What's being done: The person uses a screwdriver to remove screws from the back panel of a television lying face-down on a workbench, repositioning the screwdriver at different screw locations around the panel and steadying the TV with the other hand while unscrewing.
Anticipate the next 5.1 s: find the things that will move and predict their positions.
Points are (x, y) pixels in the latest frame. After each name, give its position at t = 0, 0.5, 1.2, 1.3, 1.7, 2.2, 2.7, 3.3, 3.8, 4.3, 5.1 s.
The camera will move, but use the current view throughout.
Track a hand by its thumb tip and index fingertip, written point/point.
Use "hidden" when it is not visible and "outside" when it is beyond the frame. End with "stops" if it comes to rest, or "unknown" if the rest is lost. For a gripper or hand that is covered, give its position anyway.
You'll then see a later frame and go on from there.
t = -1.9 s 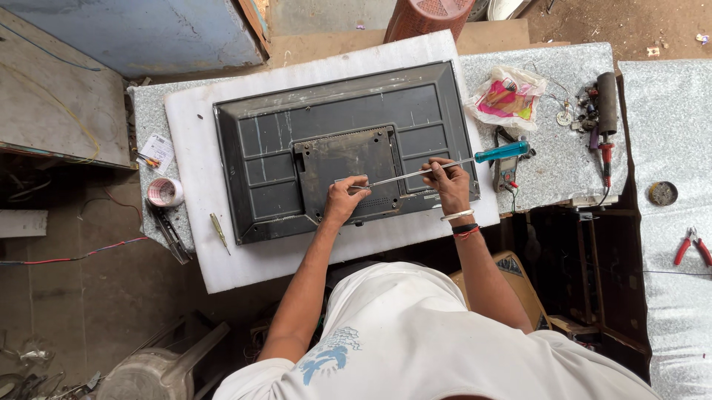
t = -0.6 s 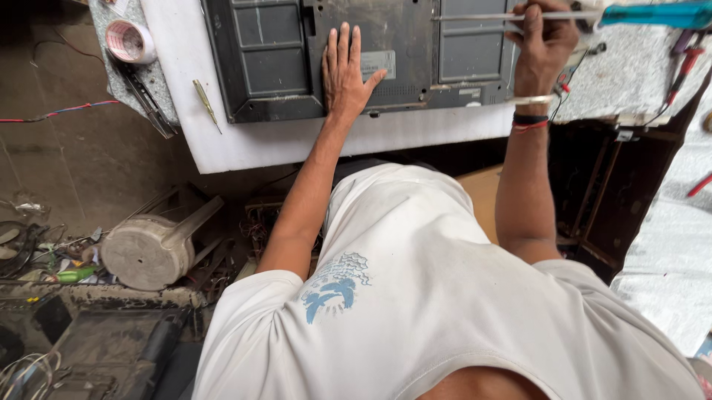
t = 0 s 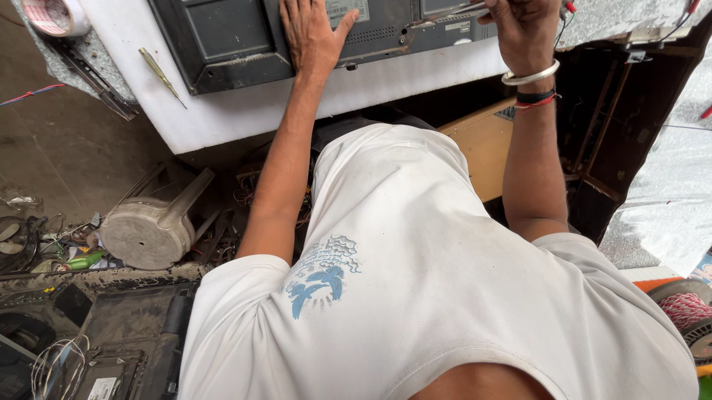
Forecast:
long screwdriver with blue handle: (473, 9) (459, 8) (444, 18) (447, 11) (426, 2) outside (428, 3) outside outside outside outside
left hand: (359, 13)/outside (360, 11)/outside (359, 2)/outside (357, 2)/outside (394, 31)/outside (404, 26)/(399, 9) (404, 29)/(400, 18) (404, 24)/(399, 12) (401, 24)/(396, 9) (402, 24)/(398, 9) (417, 16)/(412, 1)
right hand: outside (452, 10)/(450, 9) (416, 26)/(412, 18) (410, 22)/(413, 15) (408, 20)/(408, 6) (405, 21)/(406, 1) (408, 22)/(409, 5) (408, 18)/outside (403, 11)/outside (407, 22)/(404, 5) (425, 28)/outside

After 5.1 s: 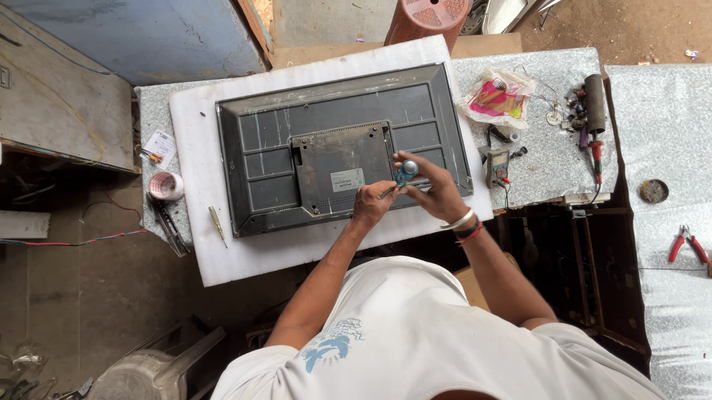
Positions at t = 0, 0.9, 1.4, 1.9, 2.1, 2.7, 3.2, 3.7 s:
long screwdriver with blue handle: (403, 178) (392, 176) (394, 177) (387, 179) (391, 174) (396, 183) (392, 159) (399, 135)
left hand: (400, 190)/(396, 183) (393, 189)/(395, 184) (407, 186)/(392, 160) (407, 186)/(402, 183) (409, 186)/(408, 179) (418, 184)/(412, 182) (386, 188)/(380, 176) (340, 197)/(330, 188)
right hand: (399, 189)/(399, 161) (390, 187)/(387, 168) (388, 190)/(390, 166) (384, 191)/(380, 162) (387, 189)/(383, 161) (389, 195)/(386, 176) (380, 166)/(377, 156) (394, 134)/(386, 133)

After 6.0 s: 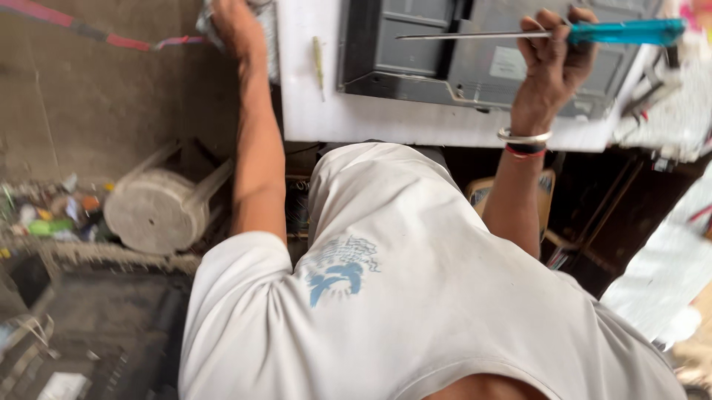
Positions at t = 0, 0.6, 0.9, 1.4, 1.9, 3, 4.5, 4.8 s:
long screwdriver with blue handle: (556, 33) (509, 41) (486, 44) (452, 49) (446, 69) (553, 96) (505, 90) (495, 95)
right hand: (565, 34)/(579, 11) (562, 78)/(551, 93) (564, 83)/(557, 90) (563, 72)/(558, 71) (543, 87)/(538, 103) (540, 87)/(550, 89) (485, 88)/(496, 79) (473, 84)/(490, 79)

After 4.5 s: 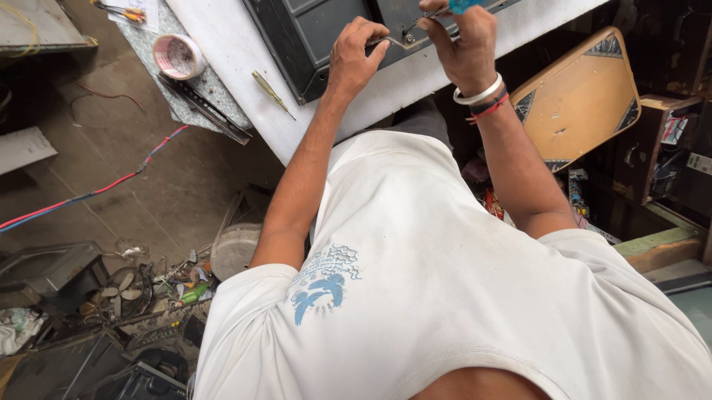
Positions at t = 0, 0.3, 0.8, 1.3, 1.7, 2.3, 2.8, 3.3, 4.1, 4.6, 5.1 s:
long screwdriver with blue handle: (448, 9) (443, 18) (423, 30) (433, 8) (430, 13) (409, 11) outside outside (419, 12) (421, 9) (425, 15)
left hand: (386, 44)/(385, 36) (389, 45)/(387, 34) (404, 35)/(404, 21) (405, 34)/(400, 20) (410, 30)/(408, 17) (404, 26)/(404, 12) (403, 12)/(403, 0) (403, 12)/(404, 3) (421, 26)/outside (429, 31)/outside (440, 24)/outside
right hand: (427, 19)/(429, 5) (415, 21)/(426, 6) (399, 34)/(396, 15) (407, 33)/(404, 5) (406, 36)/(400, 11) (392, 27)/(390, 6) (406, 14)/outside (409, 18)/outside (396, 43)/(383, 10) (386, 47)/(385, 14) (387, 52)/(400, 31)

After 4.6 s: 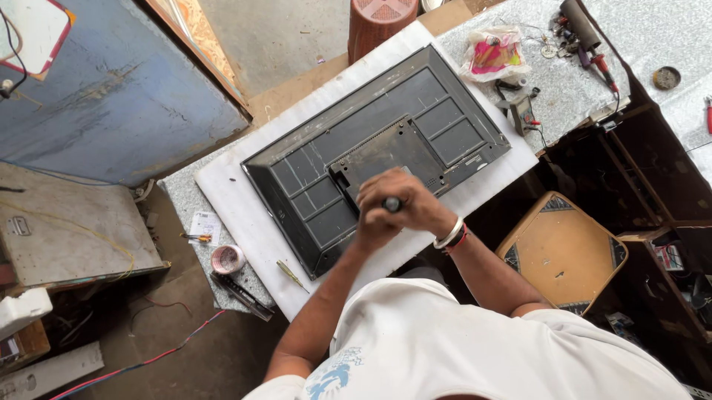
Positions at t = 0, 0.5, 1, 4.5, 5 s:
long screwdriver with blue handle: (392, 204) (395, 208) (392, 211) (278, 246) (259, 232)
black perforated metal bracket: (243, 297) (243, 297) (243, 297) (265, 307) (268, 278)
left hand: (405, 216)/(399, 195) (411, 211)/(405, 199) (408, 214)/(403, 202) (288, 294)/(287, 287) (283, 265)/(282, 260)
right hand: (369, 226)/(366, 210) (372, 229)/(378, 217) (369, 229)/(369, 215) (266, 240)/(263, 234) (310, 284)/(295, 271)

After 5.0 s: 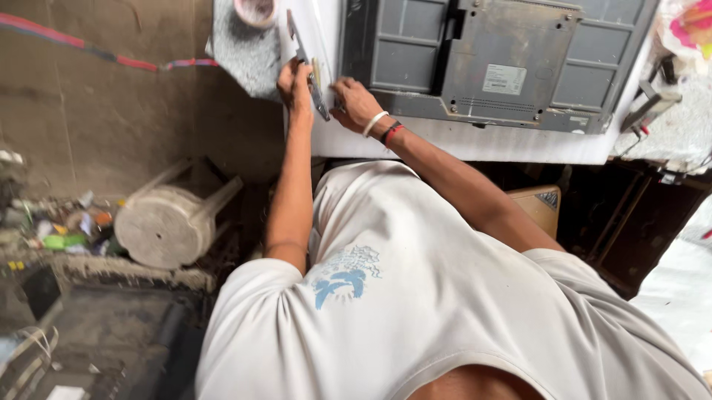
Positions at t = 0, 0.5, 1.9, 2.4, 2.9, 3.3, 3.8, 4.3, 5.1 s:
black perforated metal bracket: (307, 67) (404, 48) (472, 52) (470, 53) (468, 61) (463, 78) (460, 82) (456, 79) (462, 46)
left hand: (308, 62)/(309, 54) (394, 63)/(394, 35) (452, 57)/(445, 52) (452, 60)/(445, 52) (453, 57)/(446, 50) (451, 57)/(440, 61) (449, 59)/(435, 68) (445, 59)/(432, 66) (262, 39)/(250, 33)
right hand: (327, 106)/(322, 80) (393, 88)/(402, 64) (456, 80)/(466, 63) (455, 83)/(462, 71) (453, 86)/(459, 74) (453, 85)/(458, 74) (451, 84)/(457, 74) (453, 82)/(458, 73) (304, 19)/outside

